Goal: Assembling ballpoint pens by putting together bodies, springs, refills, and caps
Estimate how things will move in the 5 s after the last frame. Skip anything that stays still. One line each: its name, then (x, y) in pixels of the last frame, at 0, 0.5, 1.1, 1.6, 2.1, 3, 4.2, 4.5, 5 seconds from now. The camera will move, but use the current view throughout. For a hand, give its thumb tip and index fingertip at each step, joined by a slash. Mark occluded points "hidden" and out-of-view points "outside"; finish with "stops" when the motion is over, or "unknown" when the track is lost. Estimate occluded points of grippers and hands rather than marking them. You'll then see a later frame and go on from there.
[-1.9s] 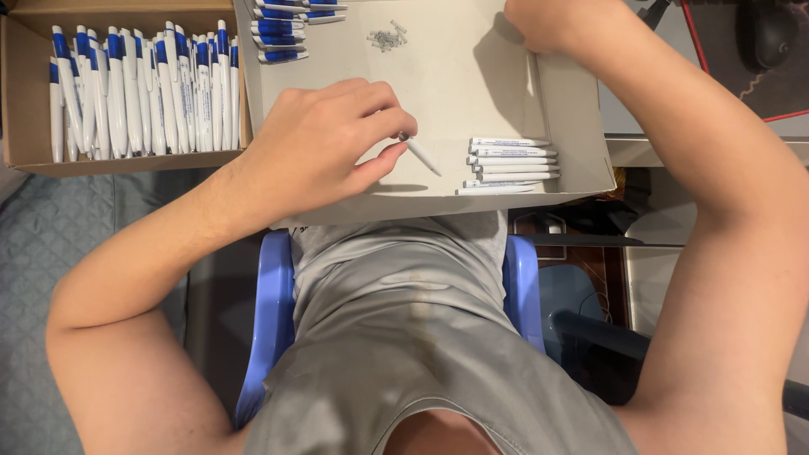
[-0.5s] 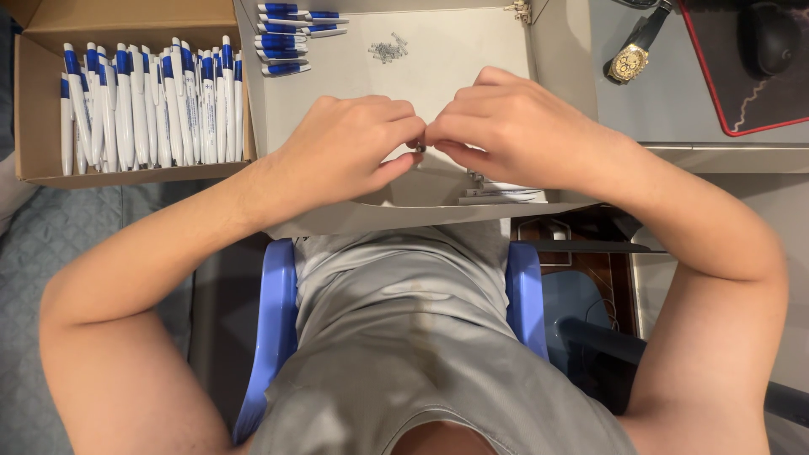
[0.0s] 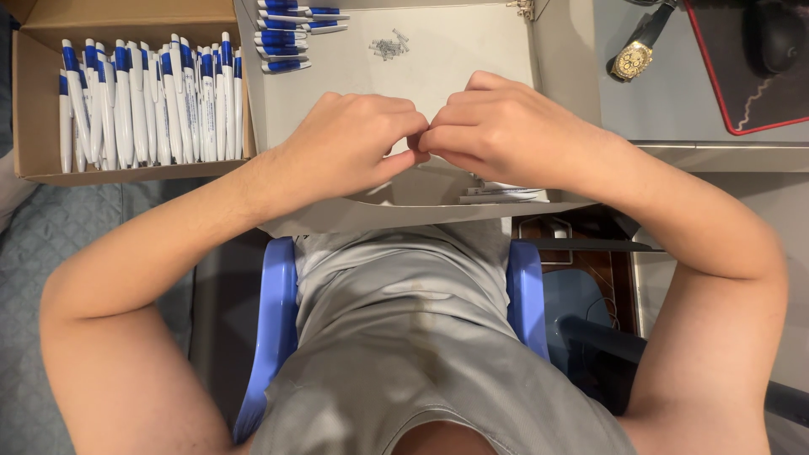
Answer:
white pen barrel: (418, 154) (418, 156) hidden hidden hidden (419, 164) (472, 135) (489, 126) (488, 141)
blue pen cap with white clip: (286, 66) (286, 66) hidden hidden hidden (307, 72) (466, 209) (447, 184) (421, 135)
left hand: (419, 148)/(402, 150) (366, 116)/(401, 105) (294, 49)/(307, 31) (268, 48)/(277, 59) (268, 51)/(276, 64) (290, 73)/(283, 64) (460, 186)/(462, 173) (427, 156)/(447, 156) (402, 134)/(419, 119)
right hand: (437, 139)/(429, 149) (433, 148)/(419, 141) (427, 156)/(408, 144) (426, 157)/(415, 153) (422, 168)/(404, 162) (419, 154)/(404, 146) (450, 150)/(411, 132) (462, 114)/(420, 108) (461, 141)/(440, 124)

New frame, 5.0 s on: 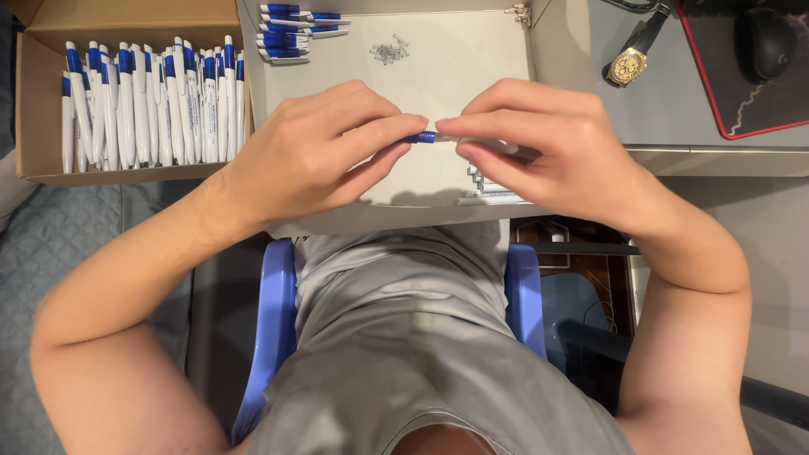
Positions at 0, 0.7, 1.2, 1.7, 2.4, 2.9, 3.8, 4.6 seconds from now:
white pen barrel: (487, 144) (490, 159) (457, 166) (462, 174) (469, 187) (470, 172) stops
blue pen cap with white clip: (422, 136) (431, 154) (433, 167) (414, 177) (390, 190) (382, 177) (393, 186) (383, 184)
left hand: (402, 137)/(419, 122) (419, 160)/(431, 142) (423, 164)/(414, 161) (431, 189)/(425, 182) (397, 192)/(408, 178) (393, 183)/(394, 157) (404, 192)/(407, 178) (404, 186)/(406, 174)
right hand: (460, 144)/(440, 127) (448, 166)/(453, 141) (454, 175)/(447, 159) (453, 188)/(457, 173) (519, 181)/(520, 179) (521, 163)/(515, 159) (534, 161)/(515, 201) (502, 181)/(511, 150)

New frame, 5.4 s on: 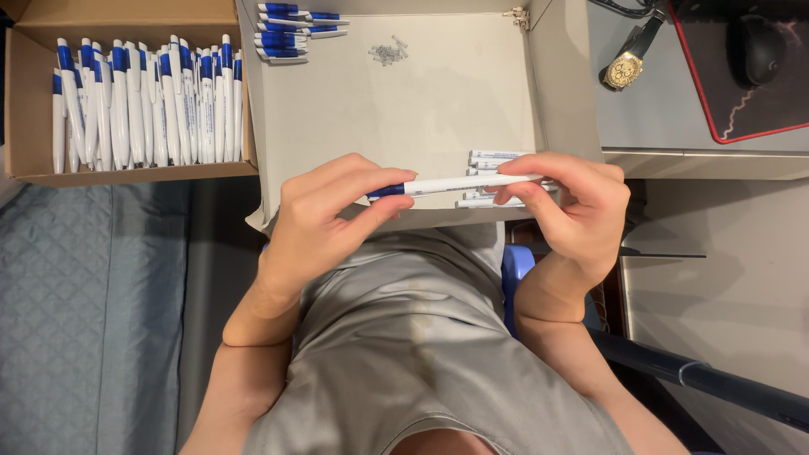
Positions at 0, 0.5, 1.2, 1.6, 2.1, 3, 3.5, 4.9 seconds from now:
white pen barrel: (470, 183) (471, 183) (472, 185) (471, 185) (470, 185) (470, 185) (470, 183) (458, 172)
left hand: (408, 197)/(409, 179) (410, 202)/(411, 181) (412, 206)/(414, 183) (411, 204)/(412, 182) (410, 203)/(411, 182) (411, 203)/(412, 182) (411, 202)/(413, 180) (391, 179)/(402, 173)

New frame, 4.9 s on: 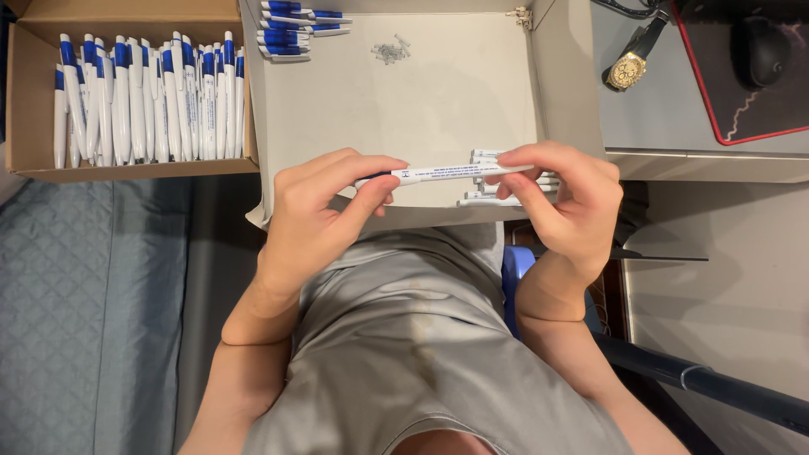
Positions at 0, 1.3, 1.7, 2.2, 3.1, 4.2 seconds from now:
white pen barrel: (460, 171) (464, 177) (474, 163) (479, 162) (472, 172) (479, 169)
blue pen cap with white clip: (377, 178) (381, 179) (384, 170) (389, 176) (391, 175) (389, 168)
left hand: (392, 177)/(403, 171) (409, 186)/(407, 168) (398, 177)/(394, 158) (395, 181)/(395, 165) (397, 179)/(395, 171) (396, 178)/(393, 161)
right hand: (508, 166)/(508, 163) (525, 167)/(511, 178) (519, 157)/(515, 153) (523, 153)/(525, 147) (525, 164)/(513, 169) (530, 165)/(519, 173)

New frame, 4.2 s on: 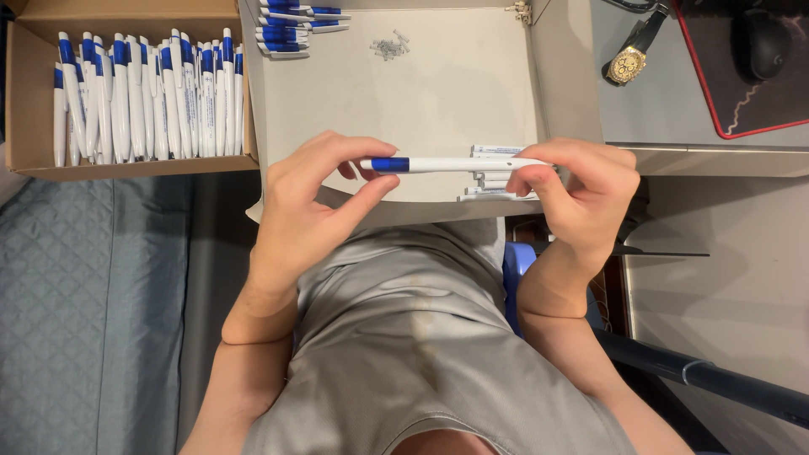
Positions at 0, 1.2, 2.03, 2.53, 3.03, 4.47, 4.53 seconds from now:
white pen barrel: (478, 164) (474, 170) (597, 312) (580, 310) (429, 266) (92, 120) (92, 119)
blue pen cap with white clip: (388, 164) (390, 173) (536, 287) (533, 311) (313, 272) (82, 50) (82, 50)
left hand: (394, 174)/(392, 157) (391, 171)/(392, 165) (483, 301)/(530, 296) (386, 236)/(354, 251) (321, 296)/(313, 295) (80, 45)/(65, 42) (80, 44)/(66, 43)
right hand: (529, 160)/(518, 169) (515, 164)/(512, 168) (491, 205)/(435, 228) (450, 207)/(421, 226) (473, 223)/(453, 213) (514, 157)/(515, 176) (513, 158)/(515, 177)

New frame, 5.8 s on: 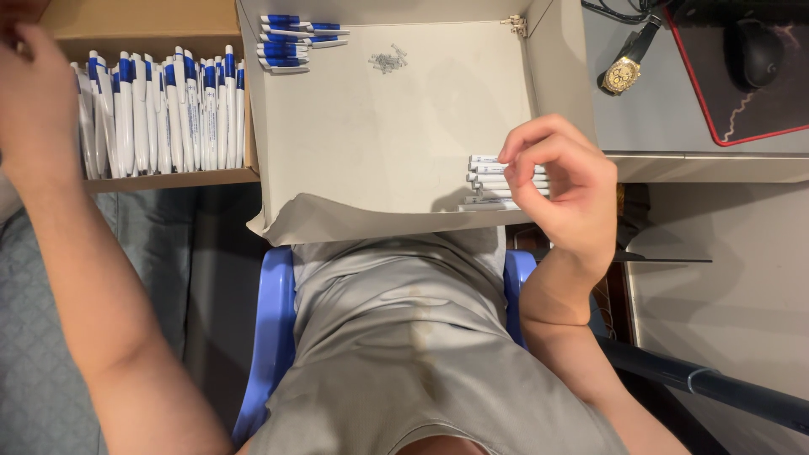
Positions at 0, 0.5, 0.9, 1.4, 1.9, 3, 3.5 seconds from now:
left hand: (23, 26)/(32, 41) (246, 67)/(268, 77) (351, 142)/(362, 133) (350, 193)/(344, 186) (343, 194)/(339, 205) (325, 201)/(327, 215) (327, 201)/(324, 208)
right hand: (511, 167)/(519, 186) (533, 159)/(508, 177) (506, 137)/(493, 123) (525, 143)/(521, 157) (513, 153)/(509, 169) (489, 168)/(495, 177) (485, 166)/(496, 177)

